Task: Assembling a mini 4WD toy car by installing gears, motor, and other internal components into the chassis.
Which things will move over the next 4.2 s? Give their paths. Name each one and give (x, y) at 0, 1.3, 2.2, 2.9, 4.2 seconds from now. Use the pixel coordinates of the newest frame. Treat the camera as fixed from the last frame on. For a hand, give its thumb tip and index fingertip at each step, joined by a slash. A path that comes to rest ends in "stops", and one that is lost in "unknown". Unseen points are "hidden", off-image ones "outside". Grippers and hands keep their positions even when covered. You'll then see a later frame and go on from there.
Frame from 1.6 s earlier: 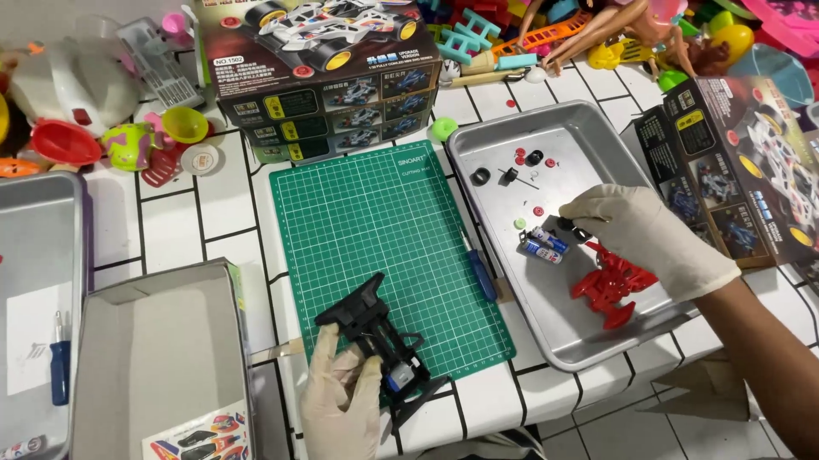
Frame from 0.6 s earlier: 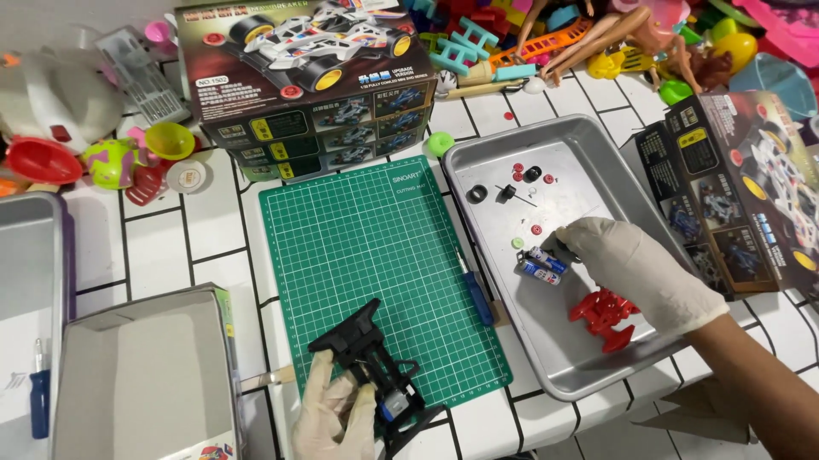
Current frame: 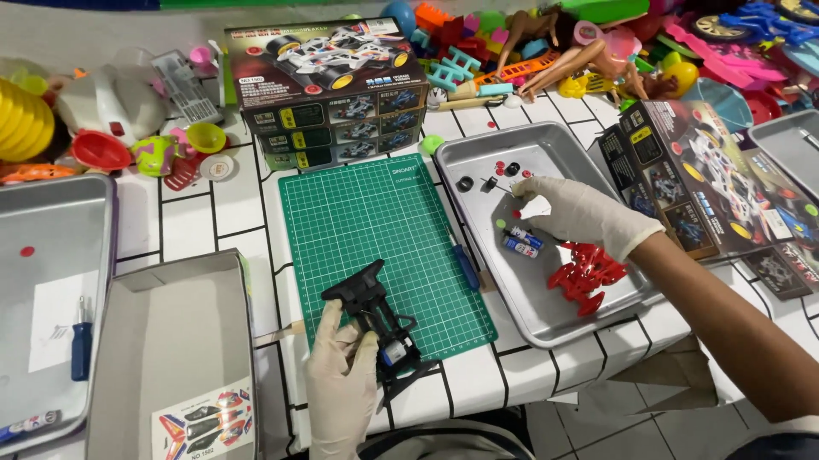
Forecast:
black wheel with metal axle: (512, 169) (512, 169) (538, 173) (545, 222) (544, 223)
right hand: (533, 218)/(514, 190) (565, 235)/(550, 227) (535, 183)/(520, 169) (555, 225)/(538, 208) (554, 222)/(538, 211)

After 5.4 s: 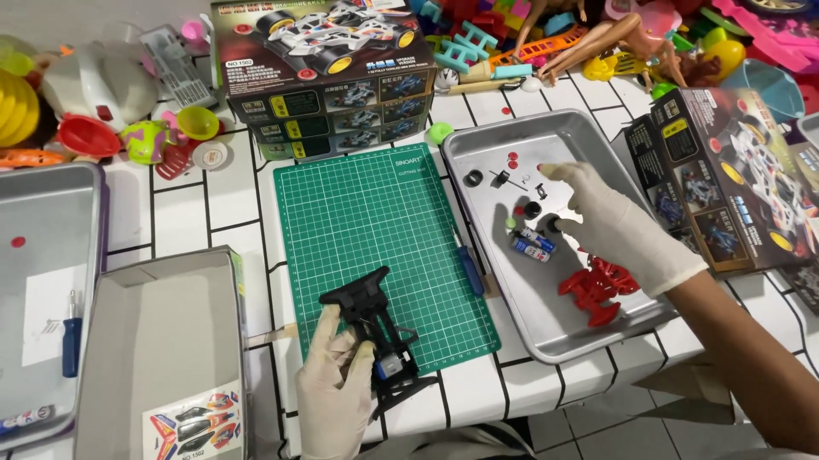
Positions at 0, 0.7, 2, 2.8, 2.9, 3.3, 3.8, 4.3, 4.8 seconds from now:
black toy car chassis: (377, 335) (379, 335) (376, 325) (376, 325) (376, 325) (376, 325) (376, 325) (380, 335) (398, 326)
black wheel with metal axle: (553, 224) (581, 198) (459, 333) (444, 314) (439, 318) (435, 318) (431, 331) (477, 312) (469, 337)
left hand: (368, 348)/(328, 307) (367, 350)/(330, 309) (428, 360)/(424, 326) (407, 369)/(416, 351) (408, 370)/(417, 352) (411, 367)/(423, 361) (412, 373)/(417, 359) (355, 364)/(363, 313) (417, 377)/(392, 305)
right hand: (563, 224)/(548, 178) (584, 209)/(562, 184) (446, 340)/(433, 334) (451, 323)/(437, 302) (450, 328)/(435, 305) (445, 327)/(431, 307) (432, 340)/(426, 324) (471, 332)/(471, 296) (462, 353)/(473, 327)

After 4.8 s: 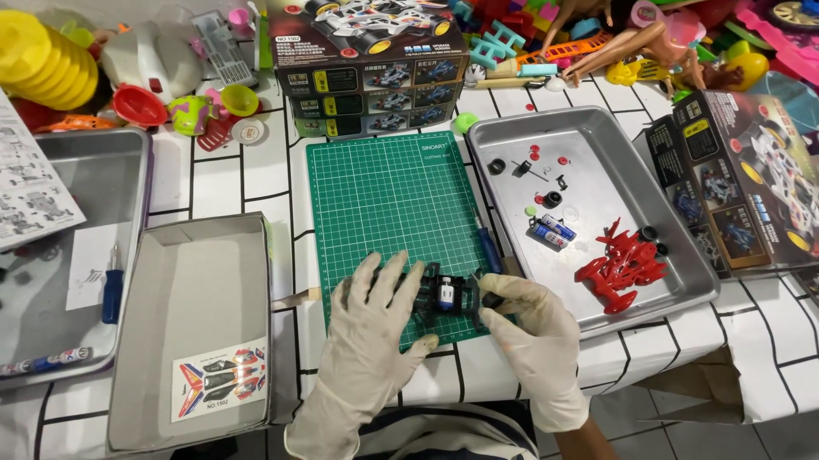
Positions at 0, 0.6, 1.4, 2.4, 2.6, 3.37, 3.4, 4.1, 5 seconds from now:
black toy car chassis: (420, 294) (408, 281) stops
black wheel with metal axle: (491, 300) (464, 341) (464, 341) (456, 334) (447, 323) (448, 307) stops
small green gear: (530, 211) (530, 211) (530, 211) (530, 211) (530, 211) (530, 211) (530, 211) (455, 241) (427, 258)
left hand: (437, 342)/(419, 268) (431, 310)/(408, 267) (429, 309)/(406, 266) stops
right hand: (483, 316)/(496, 291) (461, 355)/(460, 340) (462, 356)/(459, 340) (453, 344)/(451, 326) (445, 331)/(444, 316) (543, 232)/(535, 213) (543, 223)/(536, 208) (463, 239)/(454, 237) (439, 260)/(427, 261)

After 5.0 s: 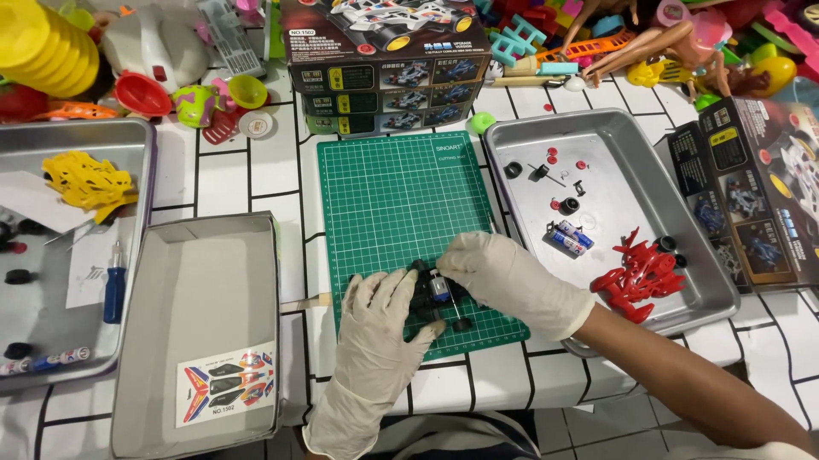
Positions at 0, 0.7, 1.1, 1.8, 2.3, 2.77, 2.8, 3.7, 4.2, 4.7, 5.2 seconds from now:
black toy car chassis: (415, 293) (422, 295) (423, 297) (420, 296) (420, 301) (424, 299) (424, 298) (438, 314) (439, 333) (437, 334) (433, 328)
black wheel with metal axle: (462, 325) (462, 327) (461, 324) (460, 324) (457, 320) (454, 321) (453, 320) (461, 347) (466, 367) (462, 367) (458, 359)
black wheel with tire: (568, 206) (568, 206) (568, 206) (568, 206) (568, 206) (568, 206) (568, 206) (515, 262) (472, 297) (472, 299) (455, 299)
left hand: (444, 322)/(413, 275) (438, 270)/(449, 268) (440, 273)/(440, 287) (448, 327)/(446, 267) (453, 335)/(451, 260) (471, 342)/(425, 247) (468, 340)/(418, 251) (475, 349)/(444, 267) (477, 366)/(450, 285) (459, 365)/(448, 287) (442, 362)/(433, 277)
right hand: (451, 273)/(438, 273) (469, 330)/(460, 307) (470, 331)/(462, 307) (457, 336)/(474, 313) (456, 329)/(471, 319) (496, 333)/(501, 338) (510, 321)/(519, 336) (514, 281)/(517, 264) (480, 300)/(467, 290) (484, 311)/(474, 297) (454, 370)/(458, 285)

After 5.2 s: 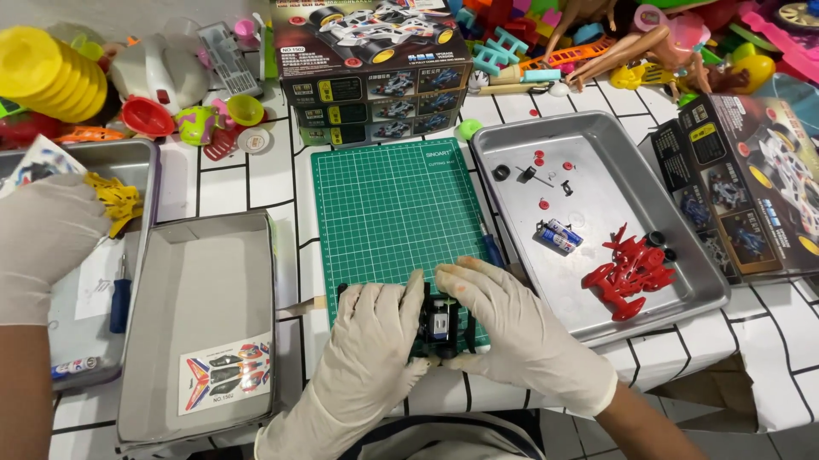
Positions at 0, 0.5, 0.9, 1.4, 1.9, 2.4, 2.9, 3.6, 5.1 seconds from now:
black toy car chassis: (420, 322) (421, 326) (423, 319) (410, 301) stops
black wheel with metal axle: (445, 351) (448, 356) (450, 345) (440, 324) stops
black wheel with tire: (443, 295) (440, 295) (443, 292) (431, 274) stops
red car body shell: (627, 272) (627, 272) (627, 272) (627, 272) (627, 272) (615, 282) (606, 290) stops
black rubber tire: (654, 239) (654, 239) (654, 239) (654, 239) (656, 238) (656, 243) (513, 191) stops
black rubber tire: (668, 254) (668, 254) (668, 254) (668, 254) (620, 231) (572, 209) (526, 187) (532, 199) (532, 199)
black wheel hub with metal axle: (526, 174) (526, 174) (526, 174) (526, 174) (526, 174) (526, 174) (537, 170) (553, 164) (510, 180)
left hand: (432, 357)/(417, 272) (428, 363)/(416, 278) (435, 356)/(418, 272) (438, 344)/(398, 266) stops
right hand: (443, 363)/(441, 278) (446, 355)/(434, 284) (435, 356)/(439, 275) (523, 250)/(523, 216) (691, 240)/(651, 239) (664, 255)/(656, 252) (522, 195)/(516, 186) (557, 172)/(539, 160) (517, 186)/(507, 183)

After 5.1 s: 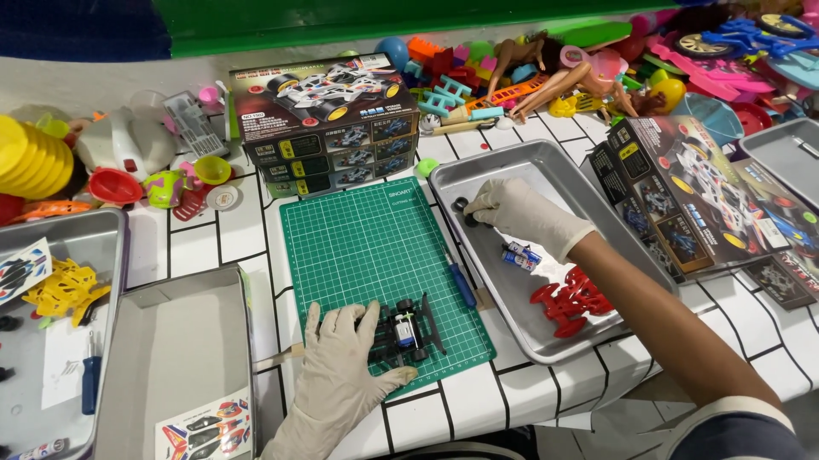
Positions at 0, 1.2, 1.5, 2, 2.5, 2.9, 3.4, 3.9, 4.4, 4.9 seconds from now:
right hand: (476, 215)/(468, 212) (473, 216)/(464, 216) (475, 216)/(463, 213) (474, 218)/(465, 215) (472, 216)/(463, 215) (472, 216)/(461, 197) (495, 210)/(489, 220) (476, 219)/(464, 183) (498, 222)/(485, 221) (472, 197)/(451, 197)

